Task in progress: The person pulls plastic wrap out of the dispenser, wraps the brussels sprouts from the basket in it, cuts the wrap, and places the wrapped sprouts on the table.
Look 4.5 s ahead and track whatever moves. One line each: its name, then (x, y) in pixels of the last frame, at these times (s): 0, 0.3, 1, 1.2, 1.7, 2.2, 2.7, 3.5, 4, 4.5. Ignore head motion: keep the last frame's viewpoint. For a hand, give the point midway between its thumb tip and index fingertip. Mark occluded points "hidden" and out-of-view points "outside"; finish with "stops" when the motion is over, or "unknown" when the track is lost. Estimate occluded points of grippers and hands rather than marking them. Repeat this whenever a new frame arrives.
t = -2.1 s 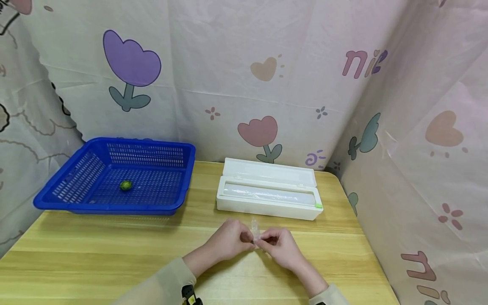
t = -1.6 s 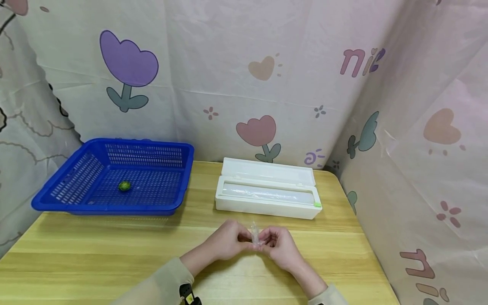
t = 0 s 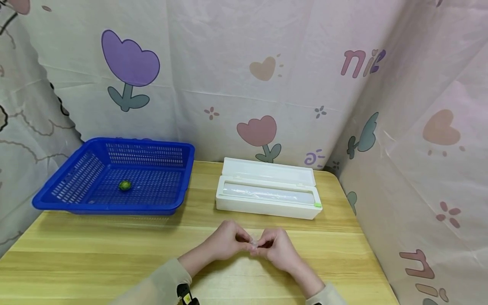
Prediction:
plastic-wrapped brussels sprout: (253, 246) (252, 247) (251, 248) (252, 250) (254, 255) (252, 257) (252, 259) (261, 250) (297, 228) (332, 226)
left hand: (251, 250) (249, 252) (250, 253) (251, 253) (251, 260) (248, 265) (249, 266) (247, 255) (240, 249) (225, 233)
right hand: (246, 254) (245, 255) (244, 254) (244, 256) (246, 262) (245, 264) (247, 265) (259, 254) (297, 232) (332, 229)

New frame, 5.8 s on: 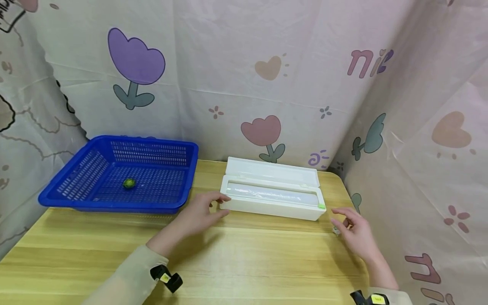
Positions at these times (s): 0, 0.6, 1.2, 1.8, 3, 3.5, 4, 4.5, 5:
left hand: (225, 207) (228, 191) (230, 192) (229, 195) (232, 194) (234, 193) (229, 186) (237, 194) (233, 193)
right hand: (329, 218) (310, 206) (304, 204) (304, 203) (308, 185) stops

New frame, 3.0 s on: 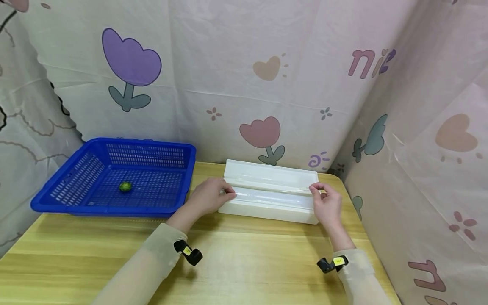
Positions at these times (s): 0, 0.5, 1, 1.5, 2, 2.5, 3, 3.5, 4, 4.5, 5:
left hand: (230, 197) (232, 197) (228, 189) (236, 197) (232, 196) (231, 189) (230, 194) (230, 192) (231, 186) stops

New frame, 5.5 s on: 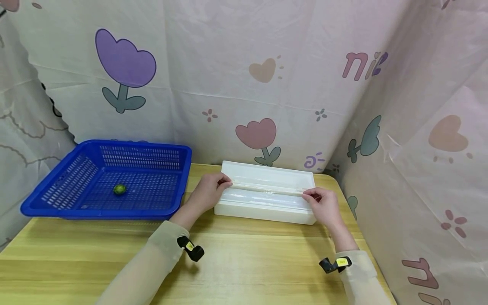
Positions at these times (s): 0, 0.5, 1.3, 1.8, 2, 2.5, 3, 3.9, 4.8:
clear plastic wrap sheet: (268, 191) (267, 190) (270, 184) (273, 180) (274, 178) (275, 175) (278, 170) (282, 167) (284, 197)
left hand: (225, 185) (225, 184) (226, 174) (227, 166) (227, 163) (227, 156) (228, 148) (228, 143) (220, 195)
right hand: (300, 196) (301, 196) (307, 187) (312, 181) (315, 179) (321, 170) (329, 163) (340, 157) (352, 207)

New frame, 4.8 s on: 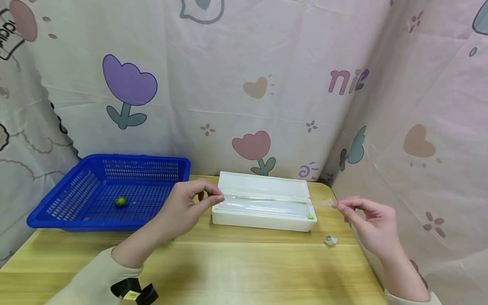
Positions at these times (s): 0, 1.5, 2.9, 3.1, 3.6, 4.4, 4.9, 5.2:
clear plastic wrap sheet: (274, 202) (263, 253) (261, 261) stops
left hand: (216, 201) (206, 286) (208, 295) (206, 292) (194, 258) (144, 194) (123, 187) (117, 190)
right hand: (338, 209) (308, 293) (298, 297) stops

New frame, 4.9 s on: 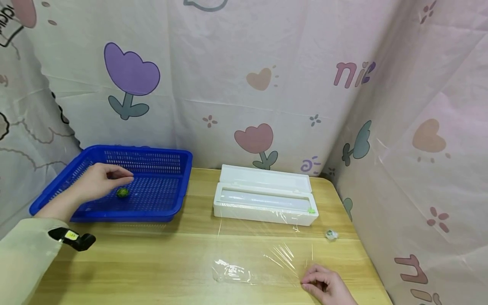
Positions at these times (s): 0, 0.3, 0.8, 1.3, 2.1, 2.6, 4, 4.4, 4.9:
green brussels sprout: (123, 193) (123, 193) (123, 191) (124, 189) (130, 179) (160, 180) (266, 256) stops
left hand: (125, 179) (119, 183) (115, 192) (116, 190) (122, 180) (153, 182) (263, 262) stops

